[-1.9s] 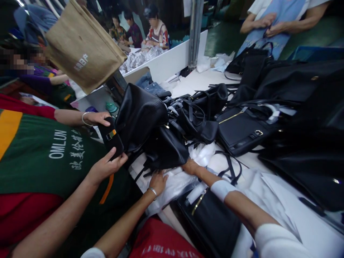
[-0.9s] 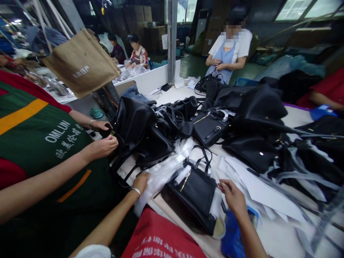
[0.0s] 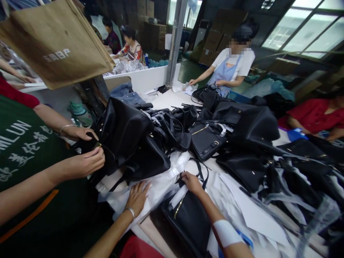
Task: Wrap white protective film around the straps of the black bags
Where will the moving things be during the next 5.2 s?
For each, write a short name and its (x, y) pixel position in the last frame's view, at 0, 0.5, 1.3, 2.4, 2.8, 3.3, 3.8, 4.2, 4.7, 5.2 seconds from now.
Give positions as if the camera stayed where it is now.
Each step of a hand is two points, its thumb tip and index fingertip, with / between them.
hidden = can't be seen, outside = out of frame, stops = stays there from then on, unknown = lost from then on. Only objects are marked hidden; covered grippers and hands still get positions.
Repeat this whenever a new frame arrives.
small black bag with gold zipper: (188, 222) (188, 222) (188, 222) (191, 219) (190, 216) (191, 207) (189, 223) (185, 234) (180, 239) (188, 231)
translucent film sleeve: hidden (170, 191) (170, 191) hidden hidden (176, 213) (197, 196) (211, 177) (200, 205) (191, 228)
left hand: (145, 194)/(150, 183) (152, 203)/(159, 198) (151, 205)/(154, 204) (173, 188)/(173, 186) (175, 192)/(175, 192) (202, 239)/(204, 233) (207, 184)/(205, 188) (214, 182)/(212, 181) (203, 191)/(203, 191) (203, 207)/(201, 201)
right hand: (185, 180)/(182, 177) (191, 184)/(189, 180) (219, 186)/(218, 184) (222, 198)/(221, 202) (223, 198)/(223, 204) (198, 167)/(199, 164) (202, 192)/(200, 178) (199, 207)/(195, 199) (197, 224)/(192, 230) (195, 186)/(190, 184)

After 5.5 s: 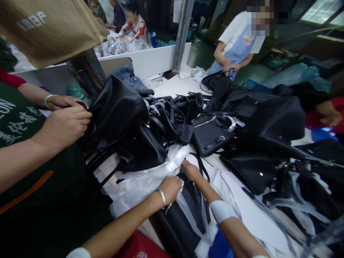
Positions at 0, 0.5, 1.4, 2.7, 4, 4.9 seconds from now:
small black bag with gold zipper: (184, 215) (179, 215) (184, 216) (177, 216) (185, 207) (185, 207)
translucent film sleeve: (192, 221) (187, 222) (184, 228) (180, 217) (179, 212) (179, 212)
right hand: (185, 167)/(182, 165) (184, 163)/(180, 161) (191, 166)/(191, 168) (188, 219)/(188, 212) outside/(201, 255) (125, 232)/(123, 234)

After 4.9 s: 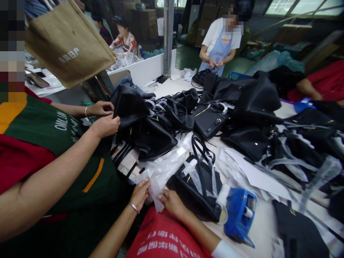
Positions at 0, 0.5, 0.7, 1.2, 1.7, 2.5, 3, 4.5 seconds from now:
translucent film sleeve: (156, 192) (165, 189) (174, 187) (177, 178) (181, 168) (184, 164) (184, 165) (196, 162)
left hand: (152, 181)/(152, 184) (166, 182)/(169, 175) (176, 184)/(177, 188) (182, 177)/(181, 176) (183, 167)/(181, 169) (187, 166)/(185, 165) (187, 164)/(185, 164) (196, 161)/(195, 166)
right hand: (161, 197)/(159, 199) (167, 194)/(168, 195) (176, 188)/(176, 186) (181, 174)/(183, 180) (204, 177)/(206, 179) (204, 153)/(203, 157) (194, 158)/(196, 164) (202, 159)/(200, 165)

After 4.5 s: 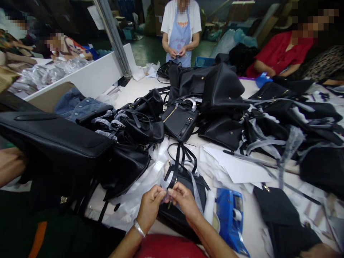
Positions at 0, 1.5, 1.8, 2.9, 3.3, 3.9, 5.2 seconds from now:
small black bag with gold zipper: (184, 202) (179, 201) (182, 204) (187, 202) (182, 233) (186, 219) (184, 218)
translucent film sleeve: (166, 192) (154, 202) (153, 211) (168, 257) outside outside outside
left hand: (166, 191)/(167, 197) (160, 174)/(159, 176) (164, 181)/(164, 185) (162, 170)/(165, 167) outside outside outside
right hand: (171, 187)/(173, 192) (172, 190)/(170, 179) (160, 183)/(159, 177) unknown

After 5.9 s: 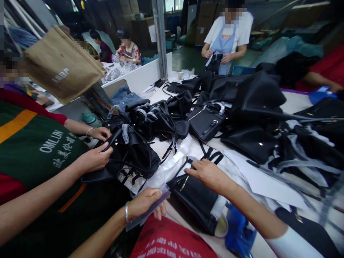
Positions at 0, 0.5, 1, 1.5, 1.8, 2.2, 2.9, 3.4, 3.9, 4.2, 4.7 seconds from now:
small black bag with gold zipper: (199, 198) (203, 193) (206, 192) (210, 193) (212, 191) (211, 190) (208, 192) (209, 193) (208, 194) (208, 195) (209, 192)
translucent film sleeve: (150, 205) (169, 193) (173, 193) (181, 187) (185, 187) (183, 192) (187, 195) (187, 191) (183, 191) (184, 189) (185, 181)
left hand: (162, 191)/(169, 200) (175, 185)/(177, 196) (185, 197)/(183, 195) (192, 196)/(187, 190) (200, 199)/(194, 189) (188, 194)/(183, 188) (191, 196)/(188, 198) (188, 188)/(186, 193) (185, 186)/(183, 193) (186, 185)/(183, 191) (187, 178)/(184, 184)
right hand: (193, 174)/(187, 173) (187, 185)/(185, 181) (197, 181)/(197, 182) (195, 186)/(195, 186) (197, 187)/(195, 183) (201, 190)/(194, 185) (200, 192)/(194, 190) (209, 188)/(205, 187) (200, 180)/(200, 182) (197, 183)/(196, 181) (202, 174)/(195, 167)

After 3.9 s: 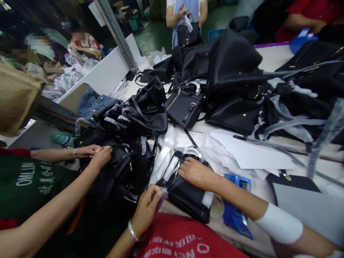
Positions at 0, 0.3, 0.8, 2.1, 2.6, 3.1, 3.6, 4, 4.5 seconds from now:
small black bag with gold zipper: (191, 190) (191, 191) (190, 188) (192, 181) (190, 180) (197, 163) (195, 163) (189, 180) (190, 179)
translucent film sleeve: (162, 196) (163, 194) (165, 182) (177, 166) (165, 176) (183, 157) (183, 158) (178, 165) (178, 164)
left hand: (163, 191)/(163, 198) (164, 189)/(164, 196) (167, 179)/(166, 187) (180, 161)/(178, 164) (181, 156)/(182, 157) (184, 153)/(183, 155) (189, 153)/(184, 159) (178, 158)/(180, 159) (178, 156)/(178, 158)
right hand: (180, 177)/(182, 178) (178, 182)/(178, 179) (181, 171)/(174, 164) (181, 161)/(186, 159) (186, 152)/(183, 150) (195, 152)/(194, 151) (196, 154)/(193, 158) (188, 162)/(189, 162) (186, 159)/(187, 157)

